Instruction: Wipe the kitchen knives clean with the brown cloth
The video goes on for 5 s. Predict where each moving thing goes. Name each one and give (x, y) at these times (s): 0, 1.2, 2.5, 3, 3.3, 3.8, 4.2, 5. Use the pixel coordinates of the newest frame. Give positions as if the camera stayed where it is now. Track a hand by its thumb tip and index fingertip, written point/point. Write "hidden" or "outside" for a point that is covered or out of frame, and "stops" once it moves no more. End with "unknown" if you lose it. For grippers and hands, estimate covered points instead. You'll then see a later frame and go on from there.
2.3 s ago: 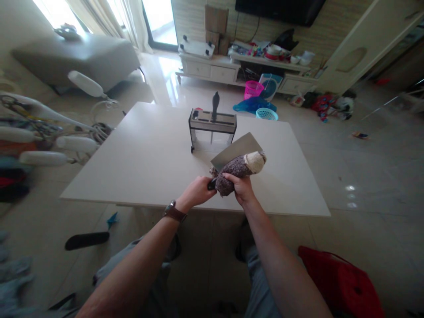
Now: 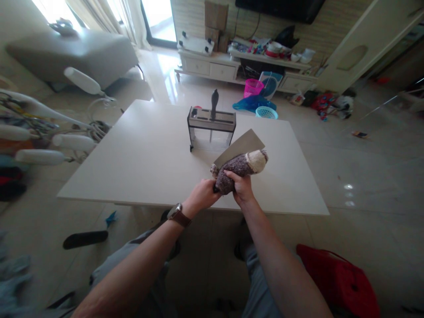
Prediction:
steel cleaver with black handle: (231, 152) (229, 151) (231, 170) (229, 167) (228, 166) (227, 165) (230, 162) (218, 152)
brown and cream cloth: (240, 166) (239, 166) (273, 165) (272, 163) (271, 162) (269, 162) (261, 165) (266, 163)
left hand: (222, 190)/(220, 193) (219, 188)/(217, 191) (204, 190)/(203, 193) (203, 184)/(204, 187) (202, 182)/(202, 185) (201, 181)/(202, 183) (208, 181)/(209, 184) (210, 175)/(206, 178)
right hand: (224, 171)/(231, 166) (224, 172)/(232, 165) (257, 163)/(265, 162) (257, 162)/(265, 160) (255, 162)/(265, 159) (255, 164)/(259, 161) (247, 164)/(251, 162) (253, 163)/(258, 160)

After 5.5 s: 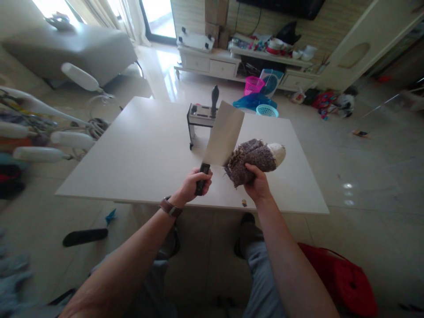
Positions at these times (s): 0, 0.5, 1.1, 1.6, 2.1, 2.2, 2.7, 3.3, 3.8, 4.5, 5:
steel cleaver with black handle: (221, 141) (229, 147) (231, 150) (232, 152) (233, 149) (233, 149) (234, 152) (233, 153) (237, 157) (235, 156) (232, 153)
brown and cream cloth: (255, 158) (246, 163) (245, 165) (245, 162) (244, 163) (244, 164) (248, 164) (247, 163) (254, 165) (252, 164) (248, 162)
left hand: (210, 177)/(207, 177) (213, 187)/(209, 185) (215, 190)/(212, 189) (222, 182)/(219, 184) (223, 182)/(220, 183) (221, 180)/(217, 182) (220, 185)/(215, 189) (215, 179)/(210, 181) (219, 185)/(214, 187) (217, 186)/(212, 187) (215, 182)/(211, 184)
right hand: (245, 164)/(247, 161) (235, 170)/(237, 166) (228, 173)/(234, 165) (229, 167)/(236, 162) (227, 171)/(233, 165) (227, 172)/(233, 165) (230, 170)/(237, 164) (229, 168)/(237, 162) (237, 168)/(244, 164) (235, 168)/(241, 164) (236, 166)/(239, 162)

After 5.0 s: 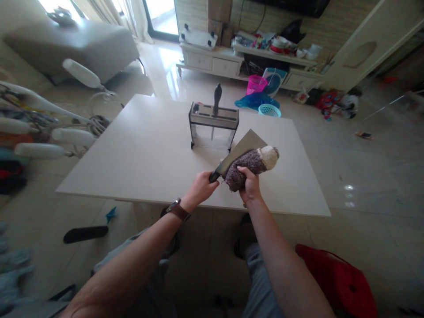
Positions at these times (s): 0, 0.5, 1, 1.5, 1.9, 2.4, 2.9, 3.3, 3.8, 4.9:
steel cleaver with black handle: (234, 154) (235, 156) (235, 159) (237, 158) (237, 159) (234, 160) (233, 169) (230, 166) (228, 166) (228, 170)
brown and cream cloth: (250, 163) (251, 166) (255, 165) (263, 163) (262, 163) (258, 164) (267, 164) (264, 161) (263, 161) (274, 161)
left hand: (216, 183)/(212, 185) (217, 185)/(213, 187) (213, 181)/(208, 182) (217, 183)/(213, 184) (217, 185)/(213, 186) (211, 181)/(204, 181) (211, 184)/(205, 185) (208, 182)/(203, 182) (206, 179)/(201, 181) (202, 180)/(197, 182)
right hand: (238, 168)/(241, 163) (235, 167)/(241, 164) (238, 168)/(246, 162) (247, 166)/(249, 162) (244, 166)/(251, 161) (239, 169)/(247, 162) (249, 164)/(255, 162) (245, 165)/(252, 161) (247, 165)/(254, 160) (258, 162)/(264, 160)

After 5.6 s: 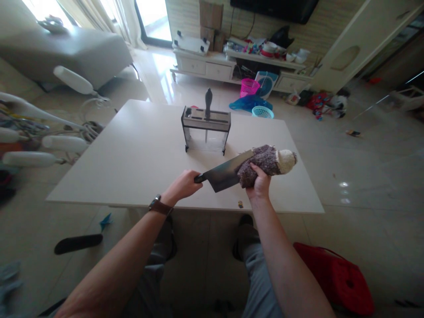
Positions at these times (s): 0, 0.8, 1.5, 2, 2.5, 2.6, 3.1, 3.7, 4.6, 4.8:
steel cleaver with black handle: (224, 173) (226, 170) (229, 160) (226, 154) (224, 154) (224, 154) (227, 153) (224, 153) (226, 156) (226, 156)
brown and cream cloth: (266, 162) (260, 164) (248, 165) (236, 168) (239, 166) (243, 165) (239, 166) (235, 168) (240, 166) (242, 164)
left hand: (199, 185)/(195, 186) (206, 186)/(202, 189) (211, 186)/(207, 188) (214, 181)/(210, 186) (204, 177)/(200, 179) (204, 177)/(199, 179) (213, 181)/(210, 185) (206, 180)/(203, 182) (210, 184)/(207, 186) (210, 183)/(206, 185)
right hand: (250, 163)/(257, 160) (247, 163)/(249, 162) (233, 167)/(239, 163) (222, 172)/(229, 167) (225, 173)/(234, 164) (228, 171)/(237, 163) (223, 171)/(230, 165) (221, 177)/(228, 167) (225, 171)/(231, 165) (226, 171)/(233, 164)

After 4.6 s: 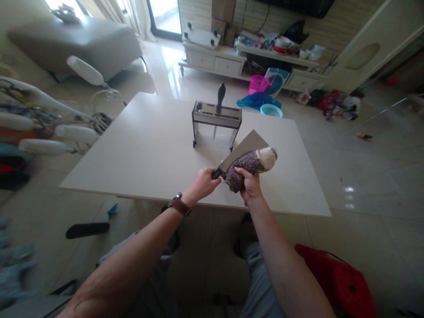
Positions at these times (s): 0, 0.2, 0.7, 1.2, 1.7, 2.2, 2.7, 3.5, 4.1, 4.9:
steel cleaver with black handle: (236, 154) (236, 154) (239, 155) (234, 162) (233, 169) (232, 170) (232, 170) (238, 168) (237, 156) (236, 152)
brown and cream cloth: (250, 164) (251, 163) (255, 164) (260, 164) (269, 163) (266, 164) (268, 162) (279, 165) (259, 163) (247, 165)
left hand: (218, 180)/(215, 182) (218, 180)/(214, 181) (220, 182)/(217, 183) (214, 180)/(210, 181) (210, 181)/(205, 181) (211, 182)/(208, 183) (209, 181)/(205, 182) (216, 183)/(212, 183) (220, 181)/(216, 183) (220, 179)/(218, 183)
right hand: (234, 168)/(240, 163) (235, 169)/(242, 162) (239, 167)/(246, 163) (244, 165)/(252, 162) (254, 163)/(259, 161) (251, 164)/(255, 162) (253, 163)/(260, 161) (266, 159)/(267, 158) (244, 163)/(250, 161) (230, 168)/(237, 164)

